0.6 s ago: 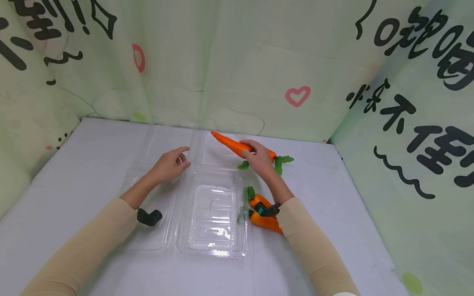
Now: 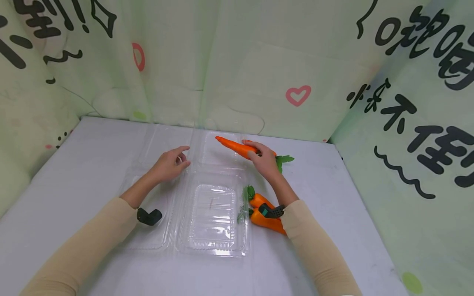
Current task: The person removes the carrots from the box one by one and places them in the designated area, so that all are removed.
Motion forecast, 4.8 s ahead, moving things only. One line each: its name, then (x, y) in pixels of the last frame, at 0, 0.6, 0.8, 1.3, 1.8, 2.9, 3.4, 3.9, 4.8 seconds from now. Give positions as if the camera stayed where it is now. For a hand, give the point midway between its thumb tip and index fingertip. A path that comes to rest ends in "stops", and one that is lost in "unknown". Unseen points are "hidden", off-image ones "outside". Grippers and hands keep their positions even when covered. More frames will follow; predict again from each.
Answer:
orange toy carrot with green leaves: (239, 149) (243, 150) (244, 151) (246, 152) (249, 152) (254, 152) (259, 152) (263, 153) hidden
right hand: (254, 147) (258, 150) (259, 151) (261, 151) (264, 152) (270, 153) (273, 153) (277, 155) unknown

